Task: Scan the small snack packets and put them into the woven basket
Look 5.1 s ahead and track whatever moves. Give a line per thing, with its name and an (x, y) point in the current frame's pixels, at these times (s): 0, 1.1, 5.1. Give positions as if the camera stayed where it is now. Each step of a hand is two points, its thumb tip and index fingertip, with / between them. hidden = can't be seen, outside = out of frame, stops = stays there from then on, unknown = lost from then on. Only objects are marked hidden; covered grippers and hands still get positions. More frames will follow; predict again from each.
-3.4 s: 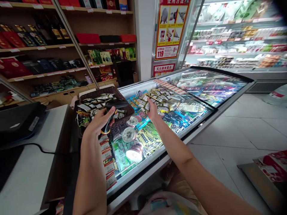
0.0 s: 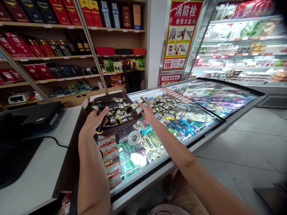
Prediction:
black handheld barcode scanner: (100, 112) (130, 110) hidden
small gold-edged snack packet: (137, 107) (153, 113) hidden
left hand: (111, 107)/(108, 114) (135, 110)/(130, 117) unknown
right hand: (139, 104)/(141, 103) (156, 106)/(156, 108) (143, 107)/(147, 103)

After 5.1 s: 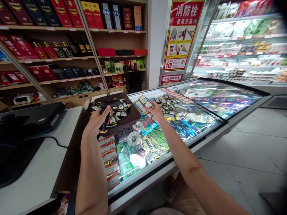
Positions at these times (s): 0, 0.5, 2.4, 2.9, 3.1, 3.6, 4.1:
black handheld barcode scanner: hidden (128, 111) (90, 109) (108, 108) (112, 108) (121, 107) (125, 109)
small gold-edged snack packet: (146, 103) (152, 113) hidden hidden hidden hidden hidden
small gold-edged snack packet: hidden hidden (111, 122) (149, 108) (151, 108) (149, 108) (151, 110)
right hand: (143, 107)/(147, 103) (155, 104)/(154, 108) (107, 128)/(112, 124) (152, 104)/(154, 105) (152, 107)/(157, 105) (152, 108)/(152, 104) (153, 106)/(156, 105)

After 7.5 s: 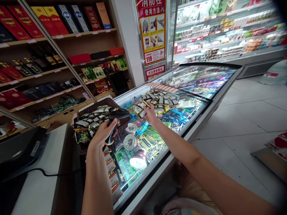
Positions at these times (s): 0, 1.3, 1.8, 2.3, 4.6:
black handheld barcode scanner: (116, 118) (73, 126) (80, 125) (106, 123) (77, 125)
small gold-edged snack packet: hidden hidden (111, 113) (147, 111) hidden
left hand: (120, 118)/(118, 125) (78, 123)/(82, 131) (84, 123)/(88, 130) (107, 124)/(109, 130) (79, 122)/(86, 129)

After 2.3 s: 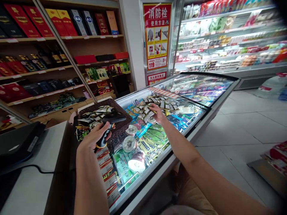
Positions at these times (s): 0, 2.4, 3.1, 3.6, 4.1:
black handheld barcode scanner: (111, 121) (82, 121) (108, 116) (118, 117) (120, 118)
left hand: (112, 122)/(112, 129) (85, 119)/(89, 126) (111, 115)/(110, 123) (122, 116)/(120, 123) (123, 117)/(121, 124)

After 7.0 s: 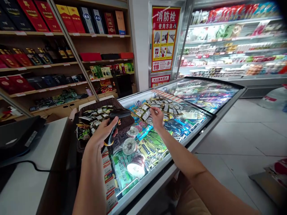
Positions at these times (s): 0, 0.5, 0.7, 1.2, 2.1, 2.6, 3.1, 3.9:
black handheld barcode scanner: (117, 116) (122, 118) (121, 117) (112, 117) (90, 119) (113, 117) (118, 118) (116, 118)
small gold-edged snack packet: (147, 114) (146, 114) (147, 116) (147, 108) hidden hidden hidden hidden
small gold-edged snack packet: hidden hidden hidden hidden (117, 111) (146, 112) (143, 115) (143, 115)
left hand: (120, 117)/(118, 124) (127, 118)/(124, 125) (125, 117)/(122, 125) (115, 117)/(112, 125) (94, 118)/(95, 126) (117, 117)/(113, 126) (123, 118)/(118, 125) (120, 118)/(118, 125)
right hand: (150, 110)/(151, 110) (149, 109)/(150, 110) (149, 111)/(149, 111) (150, 109)/(150, 107) (114, 116)/(117, 113) (147, 105)/(147, 108) (144, 107)/(145, 111) (143, 107)/(144, 112)

